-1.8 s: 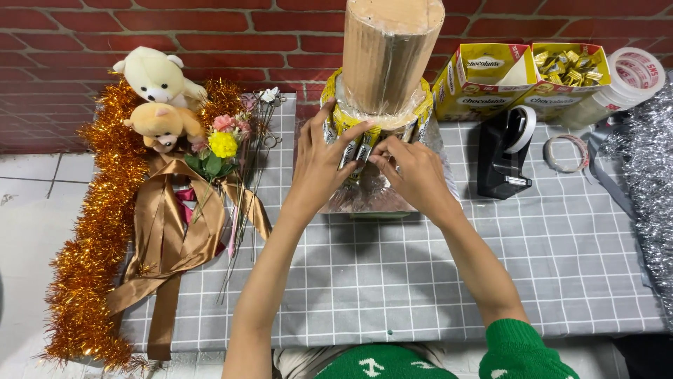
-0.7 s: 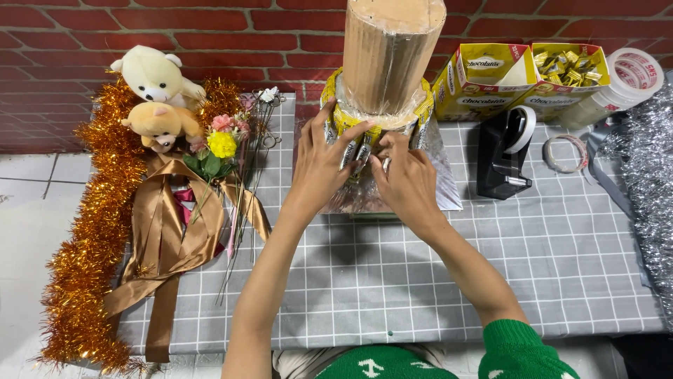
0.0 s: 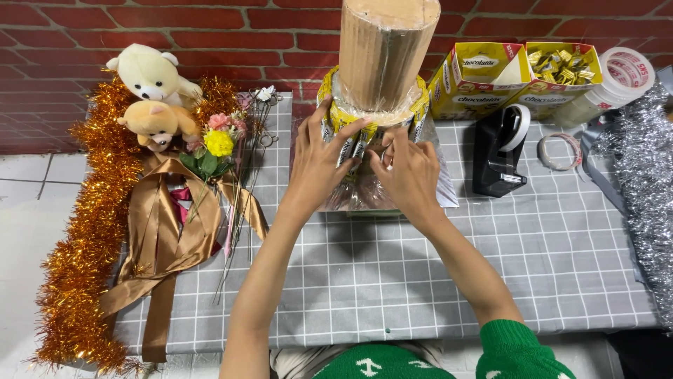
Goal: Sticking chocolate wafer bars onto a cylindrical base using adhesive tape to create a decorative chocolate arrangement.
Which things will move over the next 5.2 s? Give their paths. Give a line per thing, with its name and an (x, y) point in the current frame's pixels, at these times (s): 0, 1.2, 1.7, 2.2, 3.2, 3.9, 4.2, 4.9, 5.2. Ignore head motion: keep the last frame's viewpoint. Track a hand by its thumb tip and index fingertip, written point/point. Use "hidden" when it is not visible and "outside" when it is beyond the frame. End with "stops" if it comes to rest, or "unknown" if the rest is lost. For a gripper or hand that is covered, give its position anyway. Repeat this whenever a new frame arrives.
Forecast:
yellow and white chocolate wafer bar: hidden hidden hidden hidden hidden (472, 116) (417, 138) (373, 148) (371, 149)
left hand: (357, 159)/(367, 120) (356, 158)/(367, 118) (359, 157)/(365, 117) (354, 155)/(359, 117) (354, 154)/(359, 116) (357, 158)/(362, 116) (359, 161)/(363, 118) (371, 156)/(367, 124) (371, 154)/(368, 126)
right hand: (371, 154)/(386, 148) (379, 151)/(384, 145) (484, 79)/(475, 76) (468, 82)/(478, 74) (473, 69)/(471, 68) (496, 121)/(499, 103) (429, 134)/(423, 121) (379, 148)/(381, 128) (381, 133)/(384, 126)

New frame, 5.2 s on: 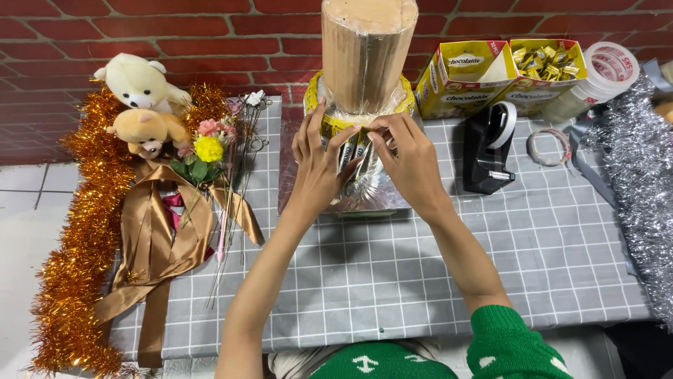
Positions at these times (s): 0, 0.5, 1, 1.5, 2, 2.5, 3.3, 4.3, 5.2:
piece of clear adhesive tape: hidden hidden hidden hidden (511, 175) (503, 189) (385, 121) (379, 118) (372, 118)
right hand: (370, 134)/(373, 127) (372, 131)/(370, 124) (502, 152)/(499, 155) (509, 162)/(503, 168) (515, 170)/(512, 184) (496, 191)/(498, 195) (374, 124)/(374, 127) (368, 123)/(372, 123) (366, 132)/(369, 116)

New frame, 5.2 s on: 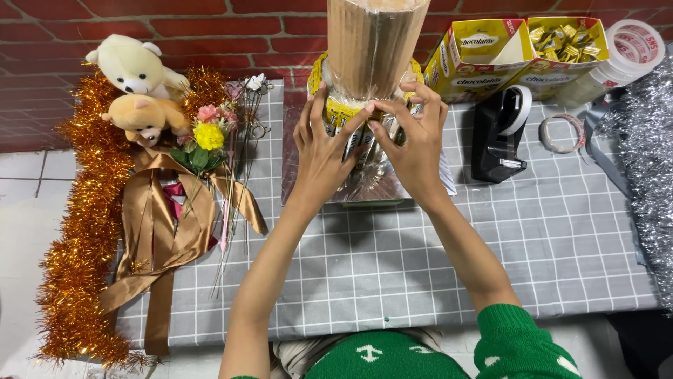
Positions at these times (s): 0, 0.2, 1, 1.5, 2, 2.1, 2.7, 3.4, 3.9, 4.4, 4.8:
piece of clear adhesive tape: hidden hidden hidden (518, 167) (517, 176) (526, 181) (380, 164) (370, 157) hidden hidden hidden
left hand: (368, 142)/(370, 109) (367, 144)/(371, 110) (367, 144)/(371, 109) (366, 145)/(371, 109) (367, 144)/(371, 109) (368, 144)/(372, 109) (367, 155)/(371, 110) stops
right hand: (372, 119)/(375, 102) (372, 130)/(374, 101) (517, 150)/(510, 157) (516, 168)/(511, 181) (509, 179)/(511, 191) (538, 175)/(528, 185) (387, 166)/(384, 158) (375, 156)/(371, 130) (374, 147)/(382, 131) stops

